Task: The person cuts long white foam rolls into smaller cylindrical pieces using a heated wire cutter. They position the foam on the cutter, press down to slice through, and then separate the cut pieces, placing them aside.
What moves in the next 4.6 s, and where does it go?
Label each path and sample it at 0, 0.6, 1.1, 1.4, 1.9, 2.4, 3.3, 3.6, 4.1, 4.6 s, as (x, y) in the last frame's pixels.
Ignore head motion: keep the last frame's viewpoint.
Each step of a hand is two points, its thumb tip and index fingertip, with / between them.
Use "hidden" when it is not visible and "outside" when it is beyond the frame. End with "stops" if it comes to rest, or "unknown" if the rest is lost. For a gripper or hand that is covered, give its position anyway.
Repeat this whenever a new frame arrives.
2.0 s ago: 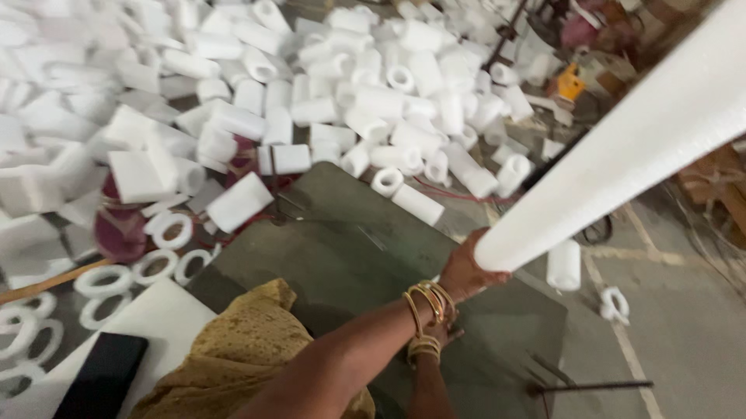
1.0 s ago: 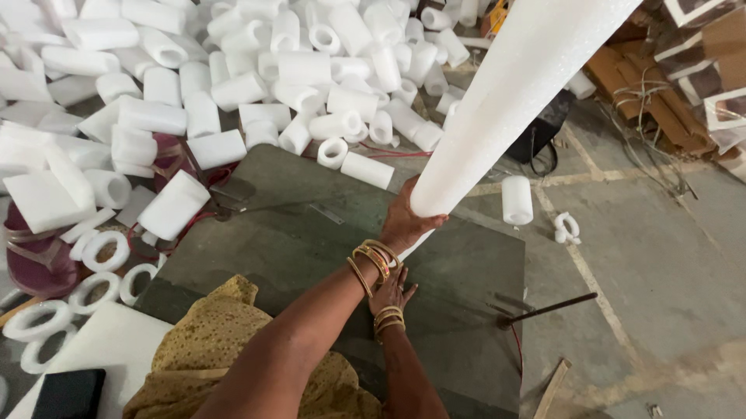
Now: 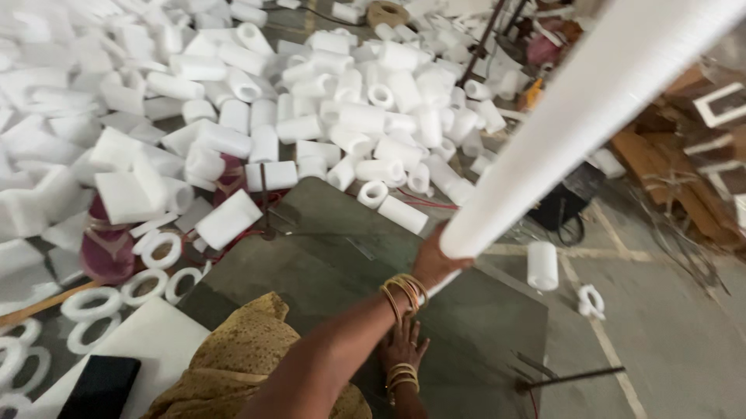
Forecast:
long white foam tube: (559, 122) (303, 137) (189, 232) (160, 244) (147, 242) (162, 193) (577, 250) (581, 239) (544, 216) (498, 207)
short white foam cylinder: hidden hidden (401, 344) (392, 355) (388, 383) hidden hidden hidden hidden hidden
left hand: (475, 259)/(456, 218) (346, 180)/(353, 176) (256, 264)/(267, 266) (219, 270)/(241, 264) (211, 278)/(238, 268) (281, 311)/(284, 302) (466, 375)/(474, 309) (480, 350)/(484, 293) (481, 312)/(480, 264) (463, 289)/(457, 247)
right hand: (382, 328)/(400, 313) (463, 336)/(491, 329) (373, 371)/(404, 310) (383, 375)/(409, 323) (386, 417)/(390, 329) (308, 375)/(363, 294) (405, 348)/(447, 354) (407, 335)/(451, 345) (407, 315)/(448, 322) (391, 304)/(433, 302)

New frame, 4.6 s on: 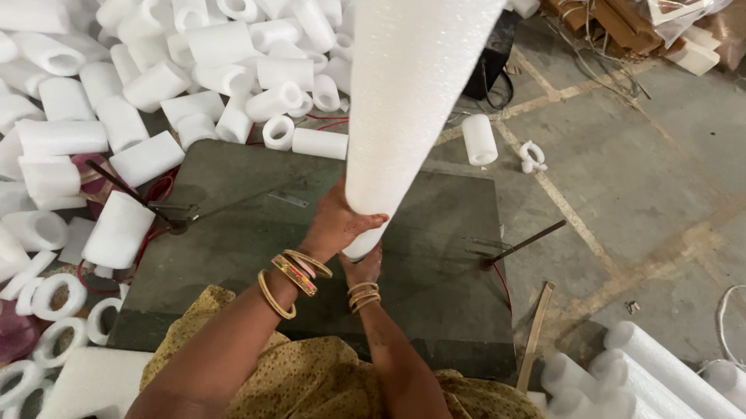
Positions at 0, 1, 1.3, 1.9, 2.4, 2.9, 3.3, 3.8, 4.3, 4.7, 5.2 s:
long white foam tube: (402, 105) (419, 107) (443, 106) (485, 111) (478, 115) (452, 106) (428, 94) (149, 68) (68, 321) (14, 350) outside
short white foam cylinder: hidden hidden hidden hidden hidden hidden hidden hidden (386, 267) (385, 388) hidden
left hand: (385, 220)/(367, 174) (411, 206)/(389, 164) (433, 205)/(411, 162) (464, 204)/(444, 158) (461, 204)/(438, 159) (440, 200)/(416, 155) (424, 197)/(399, 157) (309, 152)/(295, 135) (165, 301)/(196, 293) (118, 326)/(160, 314) (208, 340)/(215, 319)
right hand: (335, 248)/(377, 228) (356, 246)/(394, 229) (372, 244)/(412, 231) (395, 245)/(431, 232) (386, 252)/(421, 239) (369, 260)/(402, 239) (351, 273)/(374, 249) (377, 254)/(412, 231) (373, 287)/(394, 253) (363, 414)/(352, 343) (282, 339)/(279, 257)

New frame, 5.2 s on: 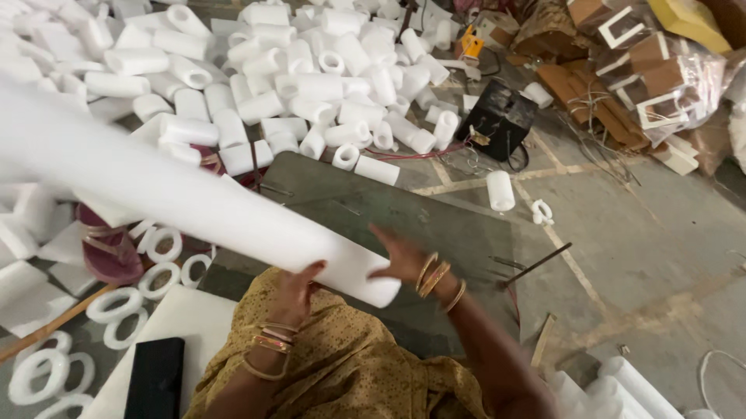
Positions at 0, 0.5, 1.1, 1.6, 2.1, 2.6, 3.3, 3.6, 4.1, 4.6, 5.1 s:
long white foam tube: (192, 200) (385, 162) (458, 190) (486, 184) (482, 165) (486, 158) (466, 151) (455, 144) (441, 146) (454, 149) (481, 146)
left hand: (324, 264)/(323, 256) (401, 253)/(383, 204) (543, 178)/(539, 53) (565, 194)/(530, 54) (475, 264)/(444, 202) (475, 250)/(457, 200) (472, 221)/(452, 175) (467, 213)/(443, 169) (459, 204)/(432, 165) (472, 203)/(442, 166) (489, 204)/(461, 169)
right hand: (370, 276)/(374, 221) (379, 309)/(403, 272) (381, 305)/(414, 274) (388, 295)/(418, 274) (405, 282)/(436, 270) (406, 274)/(434, 264) (405, 257)/(425, 248) (402, 253)/(420, 244) (395, 250)/(416, 237) (406, 247)/(431, 238) (421, 249)/(444, 244)

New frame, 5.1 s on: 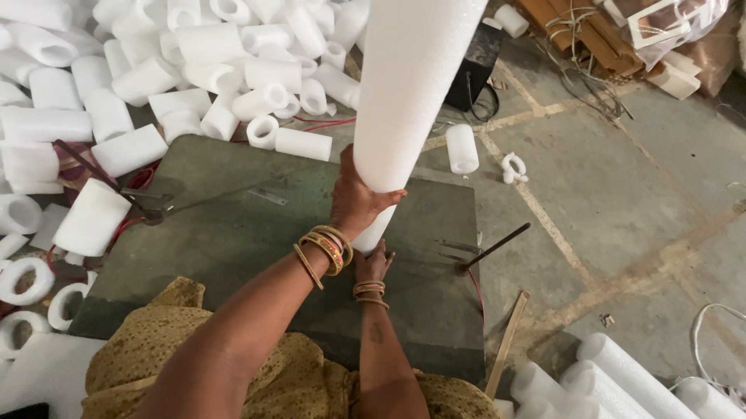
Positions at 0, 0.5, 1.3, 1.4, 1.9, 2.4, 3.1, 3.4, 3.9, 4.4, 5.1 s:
long white foam tube: (402, 105) (425, 112) (399, 107) (391, 108) (371, 101) (361, 101) (349, 100) (295, 77) (7, 202) outside outside
short white foam cylinder: hidden hidden hidden hidden hidden hidden hidden hidden hidden (295, 267) (327, 360)
left hand: (405, 192)/(361, 146) (423, 194)/(381, 146) (404, 188)/(361, 138) (400, 186)/(357, 136) (384, 181)/(338, 131) (377, 182)/(330, 130) (368, 181)/(317, 134) (344, 162)/(282, 124) (88, 214)/(110, 190) (2, 282)/(69, 260) outside/(12, 277)
right hand: (352, 243)/(383, 232) (366, 243)/(396, 232) (350, 254)/(380, 235) (348, 255)/(376, 234) (335, 255)/(363, 229) (327, 256)/(355, 232) (321, 263)/(347, 235) (307, 289)/(324, 263) (303, 262)/(315, 191) (288, 297)/(300, 231) (310, 315)/(313, 271)

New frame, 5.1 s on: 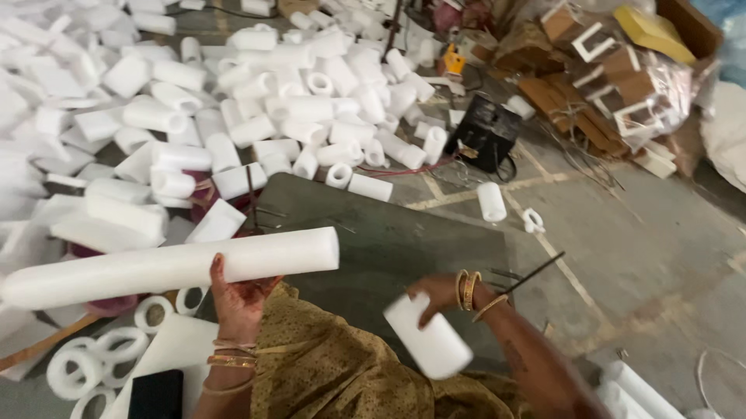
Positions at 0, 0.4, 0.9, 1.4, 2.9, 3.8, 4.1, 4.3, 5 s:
long white foam tube: (175, 268) (164, 250) (359, 209) (438, 237) (470, 231) (562, 254) (528, 230) (478, 244) (467, 245)
left hand: (217, 258)/(243, 247) (259, 264)/(265, 250) (386, 273)/(337, 224) (499, 229)/(460, 131) (527, 225)/(496, 152) (390, 247)/(398, 255) (450, 252)/(410, 197) (522, 236)/(503, 140) (526, 230)/(553, 172)
right hand: (418, 299)/(414, 271) (389, 234)/(400, 183) (364, 314)/(389, 277) (386, 304)/(419, 285) (396, 297)/(422, 289) (445, 277)/(454, 269) (426, 287)/(458, 273) (416, 292)/(451, 276) (414, 284)/(434, 284)

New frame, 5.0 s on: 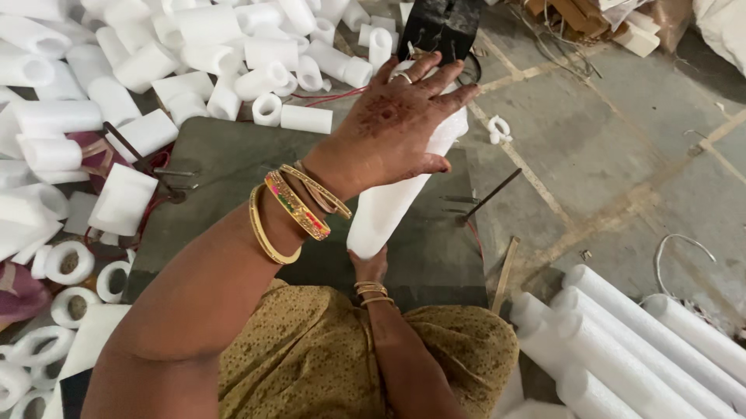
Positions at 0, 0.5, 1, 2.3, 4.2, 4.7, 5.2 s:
long white foam tube: (396, 186) (415, 163) (407, 143) (370, 111) (330, 93) (324, 106) hidden
left hand: (446, 170)/(473, 85) (455, 146)/(491, 65) (449, 115)/(483, 40) (406, 81)/outside (361, 58)/outside unknown
right hand: (353, 232)/(381, 226) (349, 227)/(387, 219) (347, 215)/(378, 207) (329, 206)/(360, 196) (312, 199)/(337, 185) (312, 200)/(337, 185) (309, 195)/(333, 180)

